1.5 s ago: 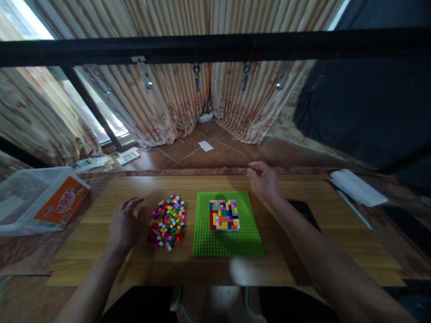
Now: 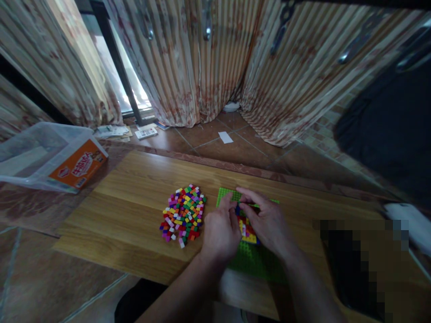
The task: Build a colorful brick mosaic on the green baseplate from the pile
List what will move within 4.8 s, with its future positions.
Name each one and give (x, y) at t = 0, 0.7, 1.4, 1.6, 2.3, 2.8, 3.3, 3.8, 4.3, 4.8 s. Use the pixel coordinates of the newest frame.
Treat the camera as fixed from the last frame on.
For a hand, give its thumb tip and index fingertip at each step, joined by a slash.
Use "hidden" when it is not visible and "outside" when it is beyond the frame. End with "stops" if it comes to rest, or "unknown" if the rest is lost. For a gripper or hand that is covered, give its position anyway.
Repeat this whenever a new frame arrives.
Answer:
dark green brick: hidden hidden hidden hidden hidden (221, 192) (240, 200) (240, 201) (243, 202) (243, 207)
left hand: (234, 209)/(235, 193) (234, 211)/(237, 193) (213, 198)/(217, 183) (187, 190)/(191, 178) (185, 194)/(188, 189) (218, 195)/(221, 193) (240, 205)/(239, 191) (241, 202)/(240, 191) (241, 199)/(238, 194) (236, 205)/(237, 201)
right hand: (242, 204)/(234, 189) (242, 204)/(233, 192) (241, 205)/(237, 191) (248, 201)/(243, 193) (254, 199)/(247, 195) (254, 197)/(249, 192) (245, 203)/(240, 200) stops

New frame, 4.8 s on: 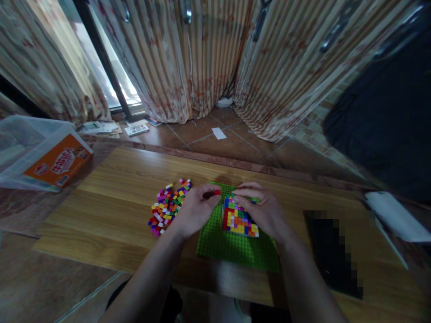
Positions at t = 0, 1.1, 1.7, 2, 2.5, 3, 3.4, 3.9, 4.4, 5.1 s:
red brick: (218, 192) (219, 196) (221, 198) (222, 198) (220, 197) (226, 192) (227, 189) (226, 190) (243, 192) (235, 197)
left hand: (224, 197)/(226, 194) (224, 201)/(229, 199) (224, 202)/(230, 201) (224, 202)/(231, 202) (223, 202)/(229, 200) (225, 199)/(229, 188) (226, 194)/(231, 189) (227, 194)/(230, 193) (219, 194)/(222, 193) (223, 204)/(232, 203)
right hand: (234, 197)/(230, 195) (232, 197)/(229, 194) (231, 192)/(228, 199) (231, 193)/(229, 200) (232, 192)/(230, 201) (233, 192)/(227, 188) (230, 193)/(226, 192) (230, 194)/(226, 194) (245, 192)/(241, 193) (234, 199)/(233, 199)

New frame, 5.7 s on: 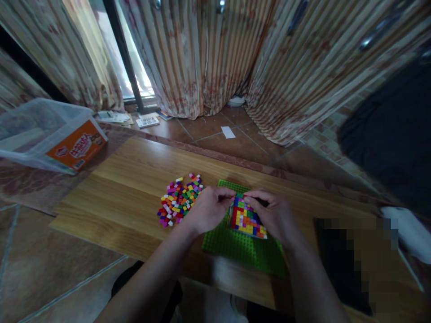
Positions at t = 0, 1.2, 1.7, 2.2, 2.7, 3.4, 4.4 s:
red brick: (245, 197) (240, 190) (255, 193) (247, 197) (246, 198) (245, 197) hidden
left hand: (233, 202)/(242, 202) (237, 196)/(239, 183) (229, 194)/(234, 186) (230, 195)/(235, 189) (230, 196)/(235, 188) (232, 197)/(237, 190) (239, 193)/(239, 184)
right hand: (245, 198)/(241, 199) (241, 194)/(235, 193) (258, 193)/(253, 196) (248, 199)/(245, 200) (248, 199)/(245, 200) (248, 199)/(242, 200) (245, 194)/(240, 188)

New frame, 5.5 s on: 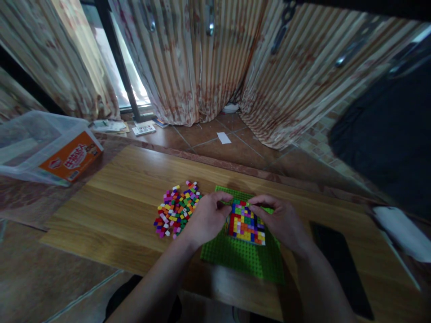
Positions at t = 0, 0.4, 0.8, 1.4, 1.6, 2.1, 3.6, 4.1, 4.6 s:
lime green brick: (248, 205) (248, 204) (249, 205) (238, 205) (242, 201) (250, 205) stops
white brick: hidden hidden hidden hidden hidden hidden hidden (204, 181) (244, 195)
left hand: (230, 208)/(236, 200) (232, 208)/(238, 202) (228, 207)/(235, 200) (241, 207)/(239, 191) (238, 202)/(236, 189) (232, 205)/(236, 198) (196, 185)/(196, 187) (202, 185)/(207, 185) (242, 201)/(244, 182)
right hand: (250, 205)/(247, 204) (248, 205)/(247, 205) (249, 207)/(246, 205) (240, 205)/(231, 203) (250, 201)/(243, 201) (255, 205)/(251, 207) (259, 200)/(255, 198) (261, 196)/(256, 195) (247, 199)/(238, 196)

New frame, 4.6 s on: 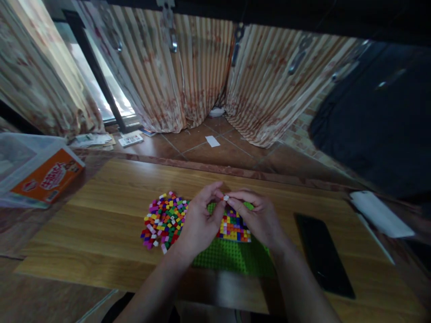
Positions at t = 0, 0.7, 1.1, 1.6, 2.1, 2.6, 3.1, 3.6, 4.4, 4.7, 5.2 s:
white brick: (226, 197) (233, 196) (245, 203) (242, 205) stops
orange brick: hidden (223, 200) (218, 200) (213, 199) (216, 199) (220, 199) (226, 200) (252, 201) (245, 206) stops
left hand: (225, 203)/(225, 185) (224, 201)/(222, 188) (209, 200)/(214, 192) (210, 201)/(218, 197) (212, 201)/(220, 198) (219, 202)/(222, 192) (224, 205)/(226, 192) (213, 200)/(216, 193) (219, 207)/(224, 200) (219, 208)/(224, 201) (174, 199)/(182, 194)
right hand: (229, 201)/(221, 199) (236, 198)/(230, 198) (247, 204)/(243, 207) (242, 207)/(239, 210) (242, 207)/(239, 212) (246, 201)/(241, 198) (226, 204)/(223, 203) (253, 202)/(254, 200) (245, 208)/(244, 208) (244, 208)/(243, 209) (254, 199)/(253, 200)

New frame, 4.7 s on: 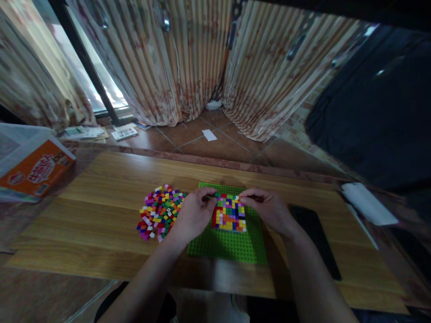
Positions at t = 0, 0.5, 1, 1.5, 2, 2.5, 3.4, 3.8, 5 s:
lilac brick: hidden hidden hidden hidden hidden (213, 193) (244, 201) stops
left hand: (215, 200)/(220, 193) (169, 192)/(178, 187) (175, 199)/(182, 195) (179, 193)/(180, 194) (180, 192)/(182, 192) (215, 194)/(214, 186) (210, 195)/(211, 192) (211, 197)/(212, 193) unknown
right hand: (239, 200)/(239, 200) (250, 190)/(248, 192) (245, 193)/(242, 193) (240, 194)/(238, 195) (240, 193)/(238, 193) (224, 200)/(219, 189) (242, 205)/(242, 203) (240, 206)/(240, 202) (253, 184)/(253, 186)

